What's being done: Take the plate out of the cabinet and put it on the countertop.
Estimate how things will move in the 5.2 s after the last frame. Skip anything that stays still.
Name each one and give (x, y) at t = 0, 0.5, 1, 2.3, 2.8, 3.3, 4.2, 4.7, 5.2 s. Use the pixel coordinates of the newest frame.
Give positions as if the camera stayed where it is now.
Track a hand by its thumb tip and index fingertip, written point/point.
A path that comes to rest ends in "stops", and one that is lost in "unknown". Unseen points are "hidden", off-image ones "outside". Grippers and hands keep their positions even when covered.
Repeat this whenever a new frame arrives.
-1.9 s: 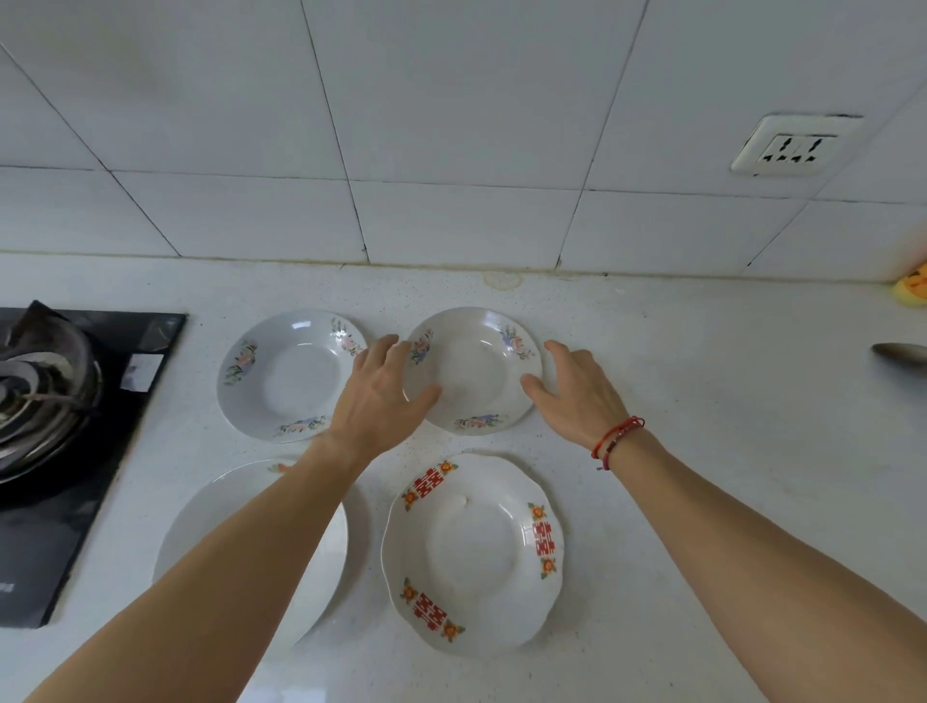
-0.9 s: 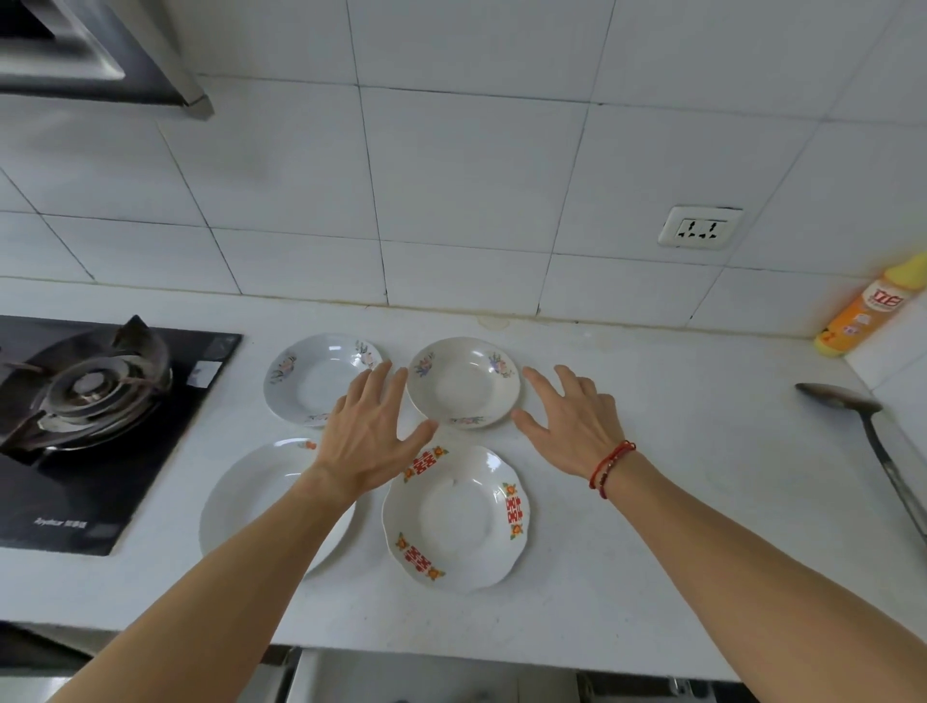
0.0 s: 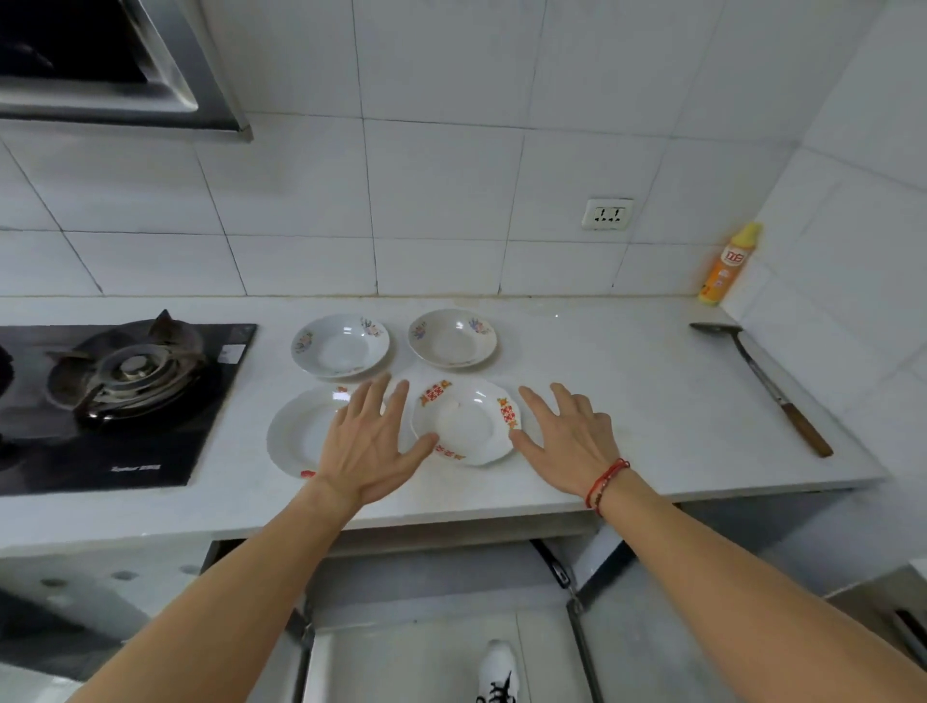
white plate with pink flowers: hidden hidden hidden (553, 492) (551, 482) (551, 481) (534, 512) (540, 572) (577, 598)
scalloped plate with blue flowers: hidden hidden hidden (548, 516) (544, 509) (543, 508) (529, 553) (535, 631) (574, 682)
left hand: (436, 432)/(401, 380) (496, 510)/(468, 443) (554, 548)/(521, 478) (528, 526)/(515, 495) (524, 481)/(521, 486) (524, 478)/(528, 481) (499, 500)/(506, 507) (493, 567)/(501, 568) (513, 588)/(528, 591)
right hand: (516, 426)/(527, 384) (596, 523)/(612, 469) (648, 560)/(660, 510) (559, 528)/(575, 506) (567, 500)/(572, 505) (575, 500)/(573, 502) (568, 518)/(565, 521) (583, 587)/(576, 589) (622, 610)/(623, 617)

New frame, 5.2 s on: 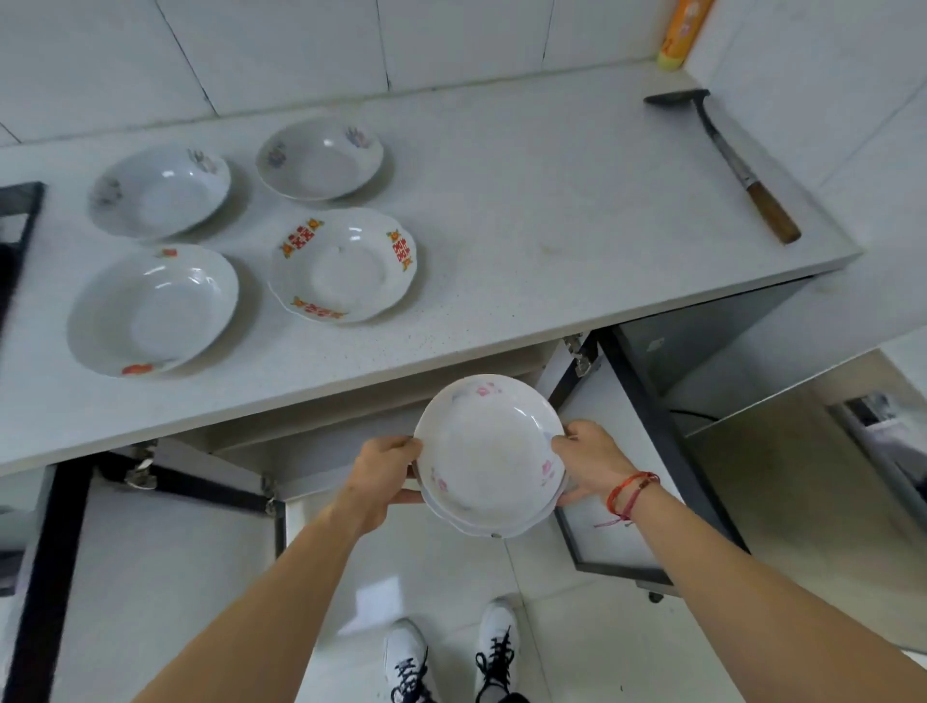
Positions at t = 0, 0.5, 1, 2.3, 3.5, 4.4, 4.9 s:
white plate with pink flowers: (490, 449) (497, 409) (515, 361) (500, 226) (500, 216) (478, 151) (465, 127)
scalloped plate with blue flowers: (490, 530) (499, 503) (521, 455) (507, 302) (500, 248) stops
left hand: (417, 452)/(436, 451) (403, 409)/(428, 417) (421, 366)/(440, 382) (431, 233)/(433, 254) (431, 230)/(440, 236) (411, 161)/(424, 166) (404, 144)/(415, 152)
right hand: (544, 450)/(545, 458) (579, 396)/(582, 413) (594, 343)/(580, 357) (560, 221)/(546, 231) (553, 205)/(556, 209) (541, 140)/(535, 139) (512, 130)/(512, 118)

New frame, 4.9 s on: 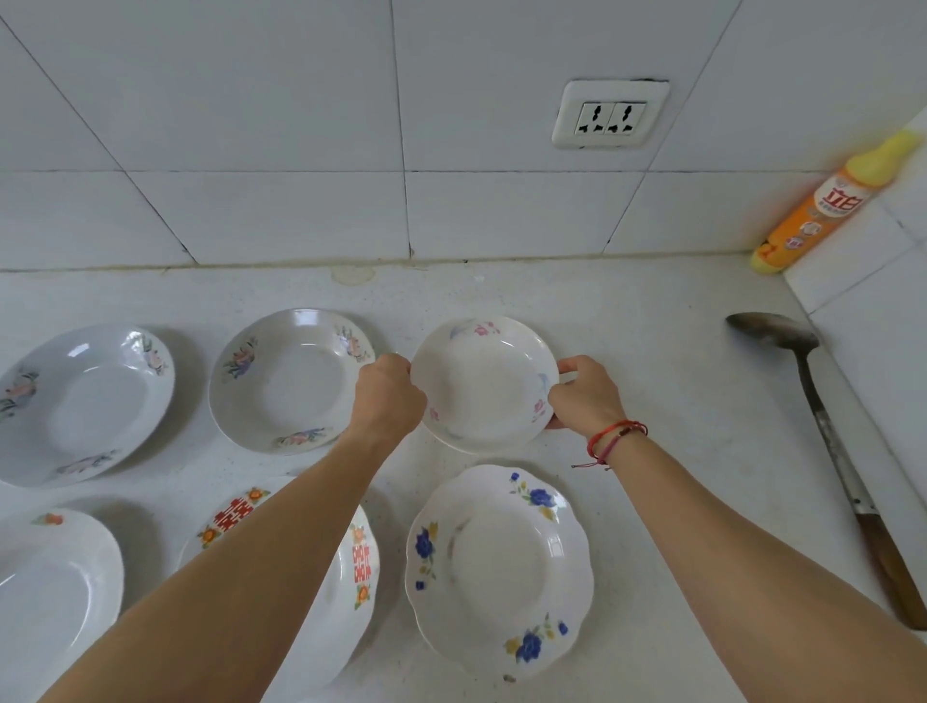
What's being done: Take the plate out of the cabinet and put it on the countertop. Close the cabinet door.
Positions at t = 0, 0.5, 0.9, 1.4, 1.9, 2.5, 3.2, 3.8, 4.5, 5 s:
left hand: (398, 397)/(413, 401) (395, 383)/(407, 384) (396, 384)/(412, 387) (420, 384)/(389, 354) (354, 453)/(314, 373) (317, 504)/(262, 412) outside/(125, 610) outside outside outside
right hand: (547, 389)/(550, 372) (533, 384)/(535, 364) (529, 383)/(537, 361) (512, 388)/(532, 345) (457, 420)/(487, 348) (436, 449)/(461, 372) (349, 634)/(383, 522) outside outside outside

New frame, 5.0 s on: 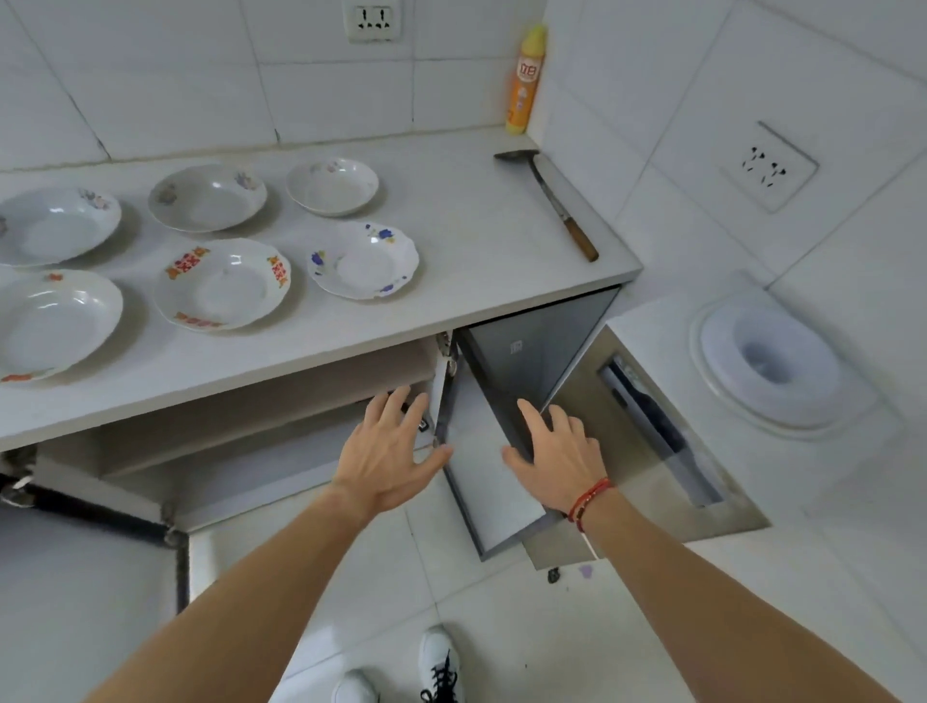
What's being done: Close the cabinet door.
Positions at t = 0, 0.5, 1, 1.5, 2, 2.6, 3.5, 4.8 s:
black-framed right cabinet door: (488, 449) (508, 429) (508, 435) (467, 428) (415, 417) (380, 408) (367, 429) (368, 409)
black-framed left cabinet door: (80, 594) (80, 594) (80, 594) (80, 594) (80, 594) (80, 594) (47, 616) (147, 520)
left hand: (449, 442)/(421, 394) (516, 436)/(505, 394) (529, 438)/(522, 415) (490, 446)/(491, 425) (410, 440)/(426, 415) (301, 456)/(303, 429) outside (186, 512)/(167, 514)
right hand: (505, 443)/(522, 399) (539, 460)/(552, 447) (544, 482)/(547, 475) (494, 497)/(497, 505) (383, 503)/(386, 500) (321, 474)/(320, 471) (310, 468)/(302, 474) (304, 456)/(299, 460)

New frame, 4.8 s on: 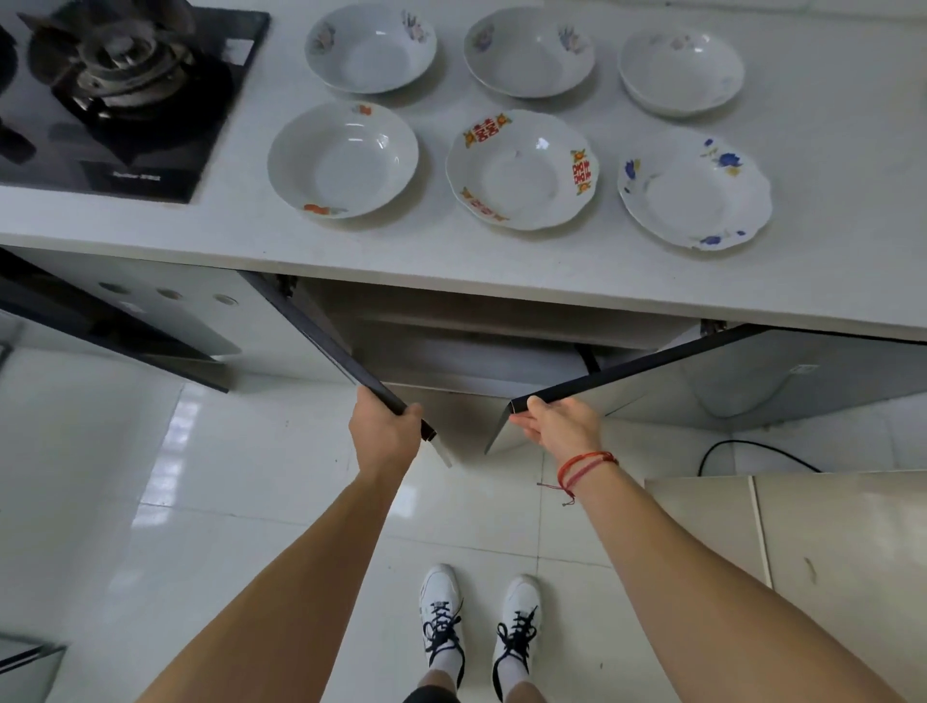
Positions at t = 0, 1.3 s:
black-framed right cabinet door: (630, 388) (604, 337)
black-framed left cabinet door: (348, 365) (391, 317)
left hand: (412, 408)/(396, 401) (476, 304)/(472, 295)
right hand: (532, 403)/(528, 407) (501, 313)/(509, 303)

